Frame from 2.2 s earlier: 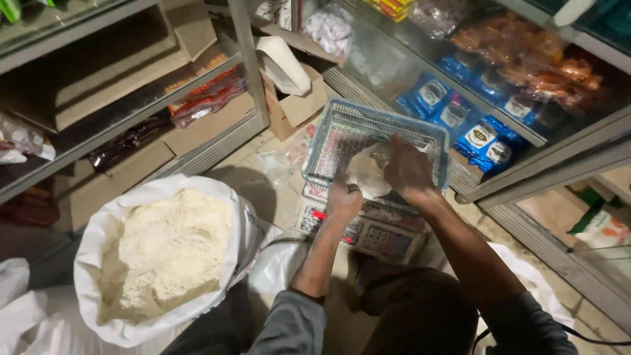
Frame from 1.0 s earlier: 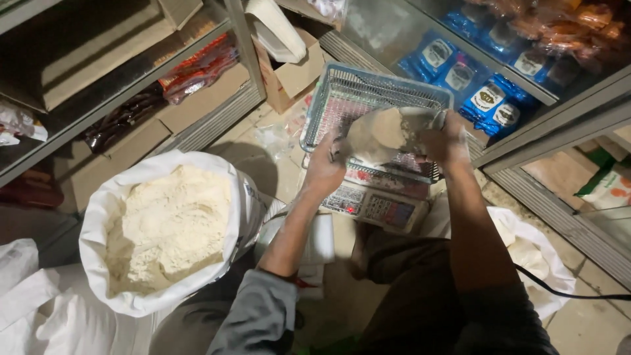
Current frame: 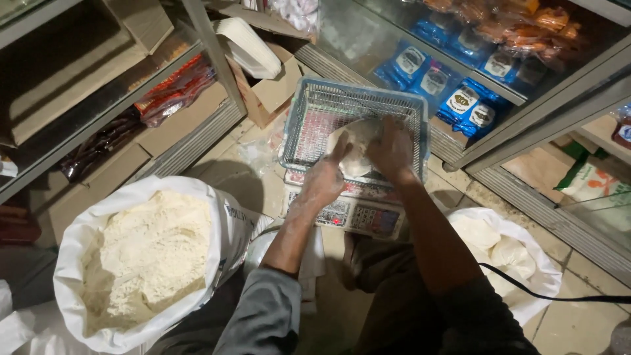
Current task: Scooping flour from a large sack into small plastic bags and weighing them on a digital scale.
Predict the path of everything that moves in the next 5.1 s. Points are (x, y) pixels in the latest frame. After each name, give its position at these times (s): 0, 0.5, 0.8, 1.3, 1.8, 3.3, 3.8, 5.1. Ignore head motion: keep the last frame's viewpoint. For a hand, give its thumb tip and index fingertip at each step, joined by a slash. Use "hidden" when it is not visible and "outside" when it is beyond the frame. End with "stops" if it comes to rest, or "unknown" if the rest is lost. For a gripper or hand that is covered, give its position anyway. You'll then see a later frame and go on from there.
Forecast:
left hand: (337, 170)/(348, 130) (320, 165)/(315, 124) (306, 166)/(298, 125) (306, 169)/(297, 127) (332, 175)/(337, 132) (299, 180)/(288, 143) (301, 180)/(290, 143) (304, 184)/(294, 148)
right hand: (375, 143)/(379, 124) (387, 134)/(386, 130) (385, 138)/(393, 133) (392, 136)/(384, 122) (382, 139)/(386, 132) (391, 139)/(395, 132) (397, 137)/(401, 132) (397, 141)/(400, 130)

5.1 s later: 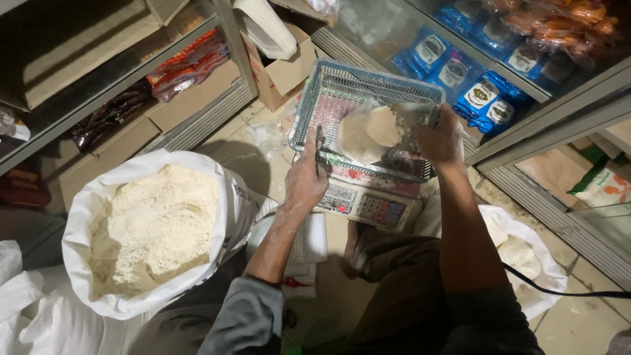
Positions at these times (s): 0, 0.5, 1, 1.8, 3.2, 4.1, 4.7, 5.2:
metal flour scoop: (398, 124) (398, 123) (392, 127) (397, 119) (397, 122) (400, 118) (410, 110) (404, 116)
left hand: (317, 170)/(309, 133) (320, 167)/(314, 129) (363, 165)/(366, 129) (390, 161)/(370, 131) (380, 167)/(374, 134) (371, 161)/(370, 119) (356, 127)/(350, 116) (370, 148)/(364, 114)
right hand: (418, 131)/(422, 120) (415, 132)/(418, 121) (411, 126)/(413, 126) (410, 128)/(415, 115) (419, 125)/(422, 118) (421, 119)/(427, 113) (433, 125)/(432, 116) (418, 115)/(422, 110)

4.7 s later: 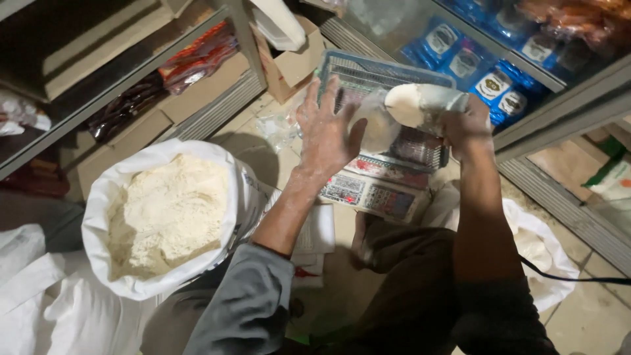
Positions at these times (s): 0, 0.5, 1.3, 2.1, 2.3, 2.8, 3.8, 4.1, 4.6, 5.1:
metal flour scoop: (420, 105) (413, 110) (416, 113) (418, 111) (423, 109) (406, 92) hidden hidden hidden (186, 203)
left hand: (365, 120)/(359, 109) (378, 142)/(373, 107) (399, 154)/(380, 112) (398, 152)/(385, 111) (401, 147)/(387, 107) (350, 137)/(330, 91) (151, 176)/(146, 178) (136, 165)/(106, 162) (157, 174)/(162, 171) (297, 120)/(293, 113)
right hand: (443, 119)/(443, 111) (428, 109)/(432, 104) (432, 112)/(438, 107) (441, 114)/(441, 105) (448, 119)/(448, 112) (430, 108)/(432, 102) (193, 195)/(196, 189) (160, 197)/(149, 173) (127, 164)/(144, 170) (409, 81)/(419, 62)

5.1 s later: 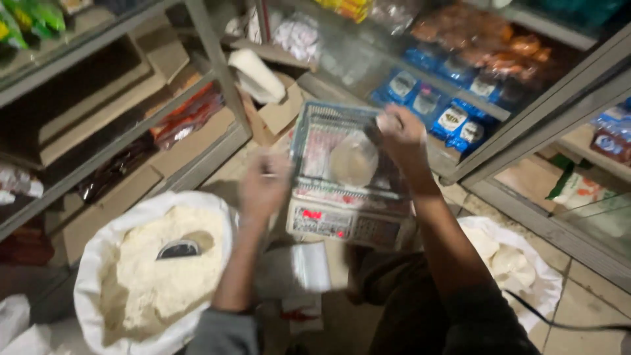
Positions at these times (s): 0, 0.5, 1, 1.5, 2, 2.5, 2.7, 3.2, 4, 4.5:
left hand: (282, 165)/(279, 159) (350, 157)/(335, 157) (342, 142)/(334, 135) (325, 137)/(327, 138) (353, 129)/(341, 111) (353, 168)/(351, 163) (354, 165)/(352, 159) (354, 143)/(354, 139) (367, 162)/(359, 155) (366, 164)/(361, 162)
right hand: (376, 124)/(381, 108) (357, 159)/(362, 150) (376, 140)/(377, 123) (401, 123)/(402, 97) (379, 166)/(370, 156) (357, 184)/(356, 162) (353, 173)/(356, 160) (363, 151)/(364, 147) (370, 130)/(368, 116) (358, 162)/(363, 139)

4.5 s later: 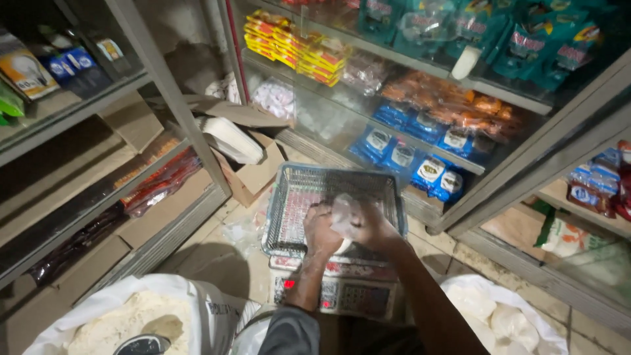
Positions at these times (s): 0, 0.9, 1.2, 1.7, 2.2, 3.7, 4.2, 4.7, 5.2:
left hand: (347, 224)/(342, 221) (346, 220)/(336, 214) (341, 215)/(332, 213) (339, 216)/(338, 217) (341, 222)/(336, 219) (353, 223)/(339, 212) (347, 221)/(339, 222) (350, 223)/(339, 224) (347, 222)/(334, 214)
right hand: (337, 229)/(340, 205) (337, 220)/(338, 217) (335, 213)/(329, 215) (330, 220)/(326, 208) (333, 222)/(333, 219) (342, 205)/(336, 208) (345, 204)/(342, 207) (342, 213)/(342, 208) (339, 206)/(338, 206)

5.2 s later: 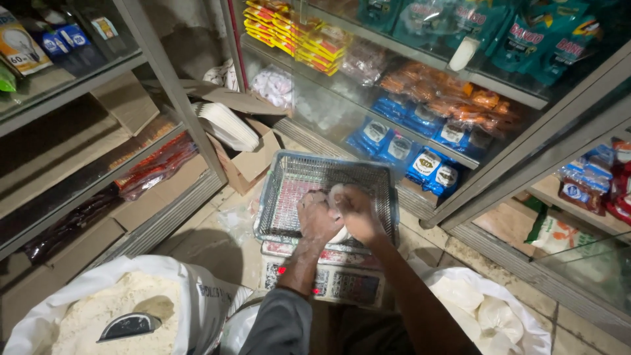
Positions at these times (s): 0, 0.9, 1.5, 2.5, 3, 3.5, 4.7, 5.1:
small clear plastic bag of flour: (338, 222) (341, 219) (335, 222) (330, 225) (334, 226) (324, 220) (333, 200) (335, 218)
left hand: (342, 212)/(330, 203) (347, 211)/(332, 212) (338, 205)/(330, 198) (336, 210)/(329, 210) (343, 213)/(336, 208) (346, 209)/(339, 193) (323, 165)/(333, 160) (326, 195)/(332, 193)
right hand: (335, 195)/(334, 195) (338, 212)/(341, 213) (330, 205)/(330, 199) (333, 213)/(323, 203) (345, 211)/(336, 207) (353, 232)/(360, 226) (343, 163)/(345, 156) (342, 196)/(341, 205)

